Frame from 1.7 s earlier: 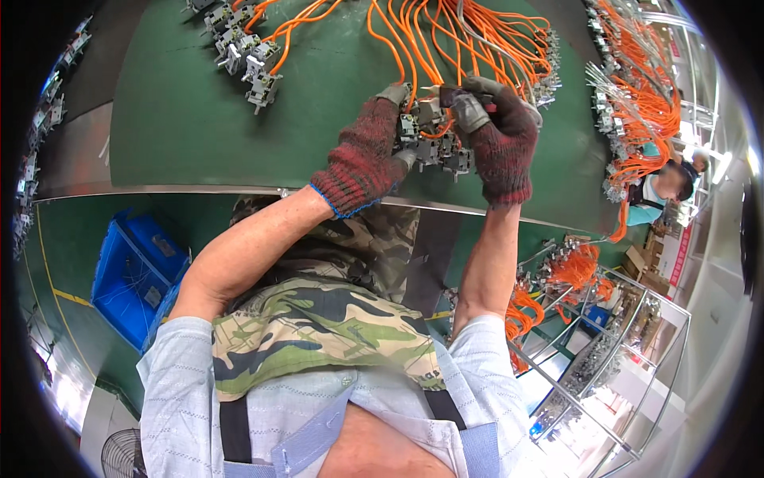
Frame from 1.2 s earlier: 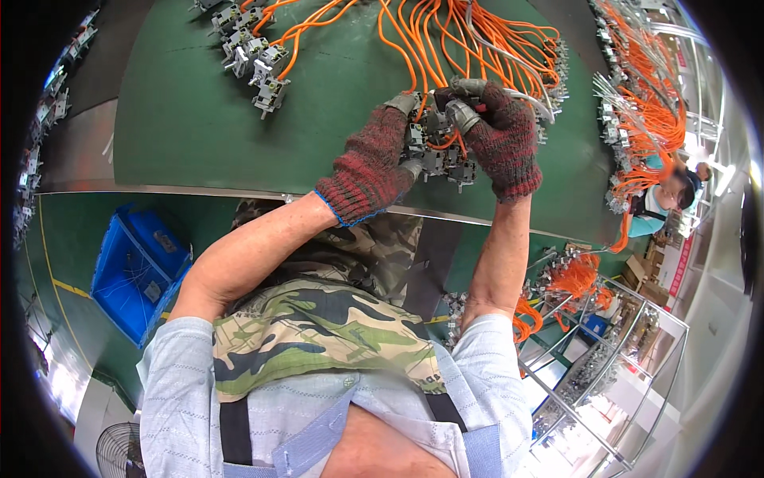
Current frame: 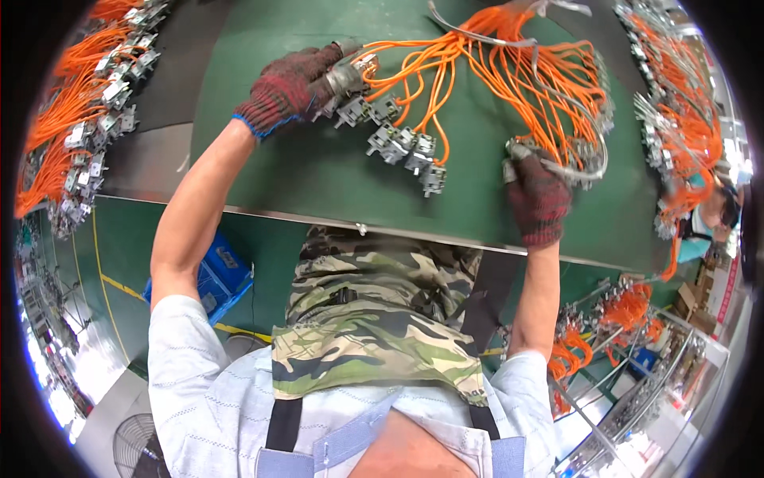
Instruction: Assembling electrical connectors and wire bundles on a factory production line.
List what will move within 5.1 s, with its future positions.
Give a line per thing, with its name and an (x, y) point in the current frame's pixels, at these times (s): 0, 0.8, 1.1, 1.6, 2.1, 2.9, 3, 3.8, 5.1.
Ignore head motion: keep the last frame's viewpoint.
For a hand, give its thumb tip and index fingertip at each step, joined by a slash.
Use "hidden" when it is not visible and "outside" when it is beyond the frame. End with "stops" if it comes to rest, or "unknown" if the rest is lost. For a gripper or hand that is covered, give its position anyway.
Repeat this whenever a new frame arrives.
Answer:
orange wire bundle with metal connectors: (489, 78) (506, 110) (501, 103) (503, 99) (508, 128) (517, 130) (518, 130) (516, 128) (520, 136)
black two-pin test plug with gray cable: (516, 155) (522, 208) (523, 213) (521, 214) (567, 221) (580, 203) (581, 203) (572, 170) (561, 181)
left hand: (358, 81)/(349, 43) (360, 102)/(395, 80) (345, 112)/(375, 81) (346, 116)/(387, 93) (439, 187)/(459, 146) (447, 191)/(464, 144) (447, 191)/(464, 145) (455, 196)/(464, 150) (456, 197)/(469, 150)
right hand: (509, 166)/(515, 150) (530, 218)/(537, 203) (531, 222)/(538, 207) (528, 224)/(535, 209) (574, 227)/(581, 218) (584, 207)/(589, 198) (585, 208)/(589, 198) (569, 170)/(573, 164) (554, 182)/(560, 173)

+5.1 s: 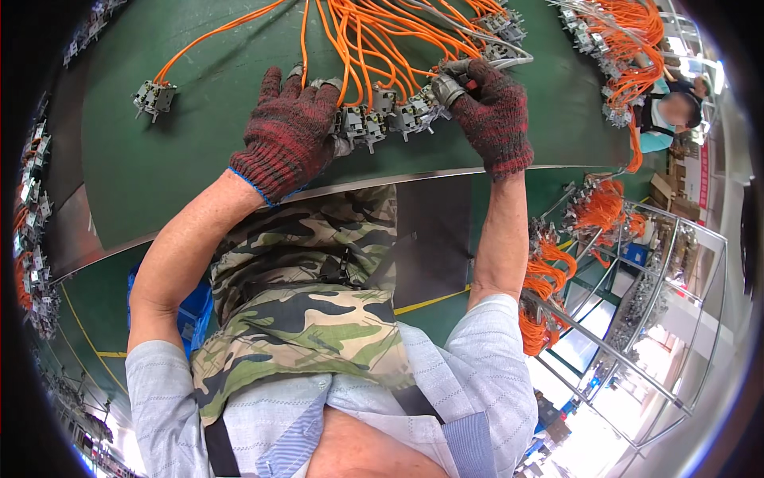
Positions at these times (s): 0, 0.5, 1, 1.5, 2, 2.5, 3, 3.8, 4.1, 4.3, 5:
black two-pin test plug with gray cable: (448, 81) (452, 117) (448, 123) (447, 117) (423, 110) (413, 122) (398, 120) (375, 130) (370, 132) (367, 129) (366, 126)
left hand: (331, 142)/(325, 88) (334, 139)/(328, 87) (331, 139)/(326, 89) (332, 138)/(328, 88) (334, 139)/(331, 88) (333, 139)/(331, 90) (332, 136)/(330, 95) (324, 143)/(331, 100) (331, 142)/(333, 98) (331, 142)/(333, 98) (316, 155)/(312, 103)
right hand: (437, 85)/(444, 73) (455, 121)/(465, 108) (451, 131)/(464, 117) (448, 126)/(460, 116) (428, 115)/(440, 104) (420, 126)/(430, 116) (403, 125)/(417, 114) (378, 138)/(394, 123) (371, 140)/(385, 129) (366, 140)/(379, 129) (366, 133)/(379, 119)

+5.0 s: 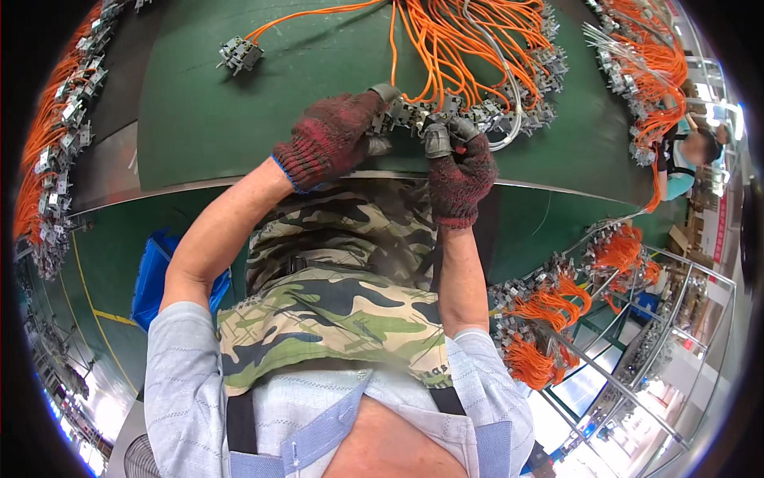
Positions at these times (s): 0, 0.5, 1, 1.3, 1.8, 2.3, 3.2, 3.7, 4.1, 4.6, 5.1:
orange wire bundle with metal connectors: (463, 54) (460, 57) (453, 43) (463, 37) (463, 40) (467, 53) (467, 56) (467, 53) (463, 48) (467, 37) (472, 35)
black two-pin test plug with gray cable: (434, 124) (427, 129) (424, 133) (416, 127) (420, 145) (438, 136) (408, 131) (388, 128) (398, 124) (476, 143) (450, 143)
left hand: (383, 144)/(390, 96) (397, 144)/(387, 94) (323, 106)/(315, 52) (301, 107)/(314, 56) (270, 71)/(271, 11) (379, 142)/(379, 87) (383, 147)/(377, 87) (385, 148)/(375, 85) (376, 141)/(373, 86) (388, 145)/(382, 92) (387, 143)/(382, 97)
right hand: (434, 131)/(447, 121) (426, 132)/(438, 121) (425, 136)/(433, 122) (416, 135)/(423, 123) (427, 151)/(434, 137) (445, 139)/(456, 127) (408, 137)/(421, 121) (391, 136)/(405, 119) (403, 132)/(415, 117) (483, 135)/(487, 127) (450, 140)/(458, 136)

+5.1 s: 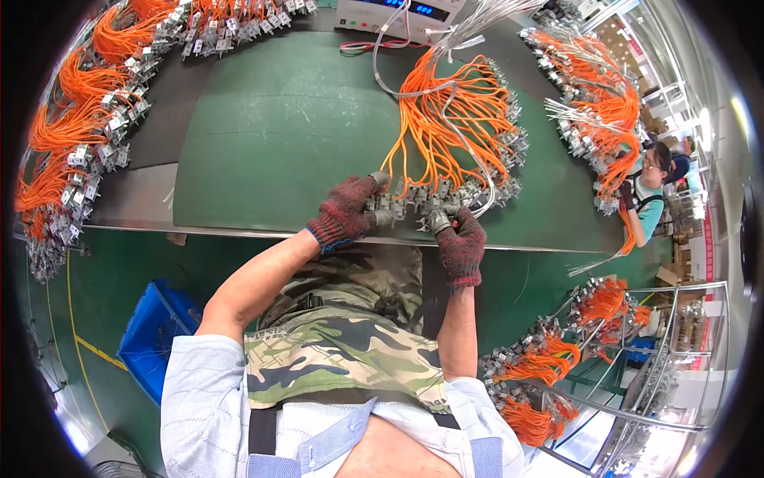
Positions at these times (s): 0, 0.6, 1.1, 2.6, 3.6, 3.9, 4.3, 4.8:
orange wire bundle with metal connectors: (451, 129) (448, 130) (445, 130) (473, 129) (608, 190) (583, 169) (591, 158) (607, 150)
black two-pin test plug with gray cable: (436, 216) (430, 214) (490, 171) (256, 190) stops
left hand: (387, 218)/(384, 180) (388, 217)/(384, 178) (384, 218)/(381, 180) (403, 249)/(427, 234) (460, 211)/(456, 196) (437, 206)/(430, 190) (372, 89)/(349, 61) outside
right hand: (436, 214)/(442, 211) (431, 213)/(436, 208) (478, 169)/(481, 165) (474, 65)/(475, 64) (636, 148)/(634, 144) (614, 132)/(619, 129) (620, 117)/(631, 114) (436, 42)/(433, 32)

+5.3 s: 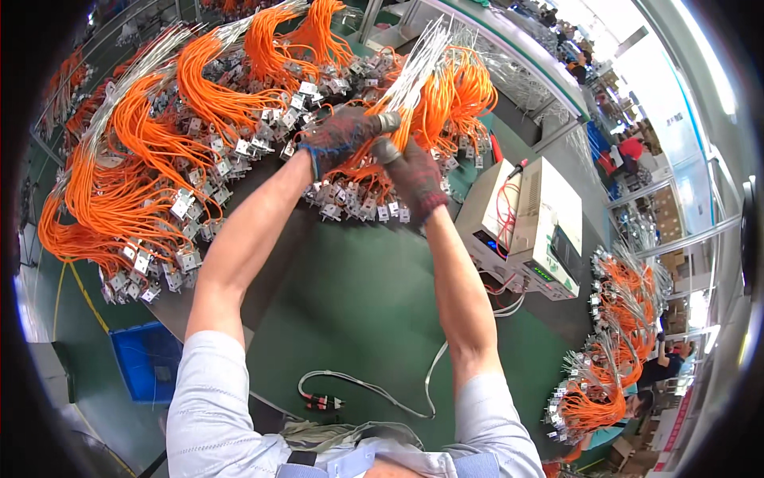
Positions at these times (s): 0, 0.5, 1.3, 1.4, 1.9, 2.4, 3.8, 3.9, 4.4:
orange wire bundle with metal connectors: (376, 143) (352, 257) (348, 345) (347, 338) (346, 354) (351, 350) (352, 348) (357, 349) (481, 381)
left hand: (397, 121)/(393, 130) (361, 255)/(357, 254) (400, 322)/(395, 256) (402, 316)/(404, 271) (402, 369)/(389, 329) (407, 386)/(393, 362) (405, 362)/(407, 320) (410, 355)/(420, 321) (625, 335)/(629, 314)
right hand: (384, 145)/(396, 142) (342, 297)/(343, 278) (349, 400)/(349, 382) (350, 397)/(351, 378) (395, 396)/(404, 369) (430, 296)/(444, 269) (472, 304)/(473, 264) (409, 381)/(400, 341) (585, 387)/(581, 384)

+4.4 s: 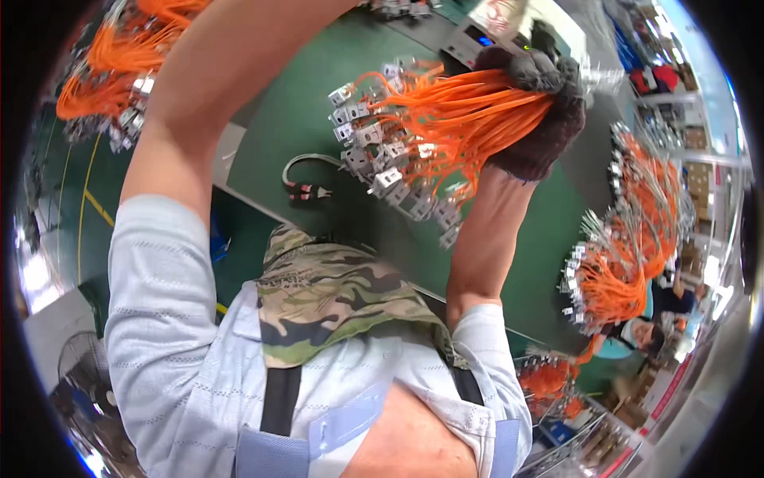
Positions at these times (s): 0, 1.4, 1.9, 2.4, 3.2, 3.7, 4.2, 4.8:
orange wire bundle with metal connectors: (466, 114) (471, 176) (468, 193) (449, 150) (455, 169) stops
left hand: outside (394, 93)/(401, 65) (451, 199)/(464, 191) (475, 93)/(469, 82) (252, 243)/(248, 239) (324, 176)/(321, 173) (370, 155)/(369, 150) (365, 157)/(363, 152)
right hand: (588, 86)/(570, 52) (436, 115)/(439, 112) (465, 152)/(462, 158) (467, 265)/(489, 262) (364, 317)/(364, 318) (369, 293)/(368, 295) stops

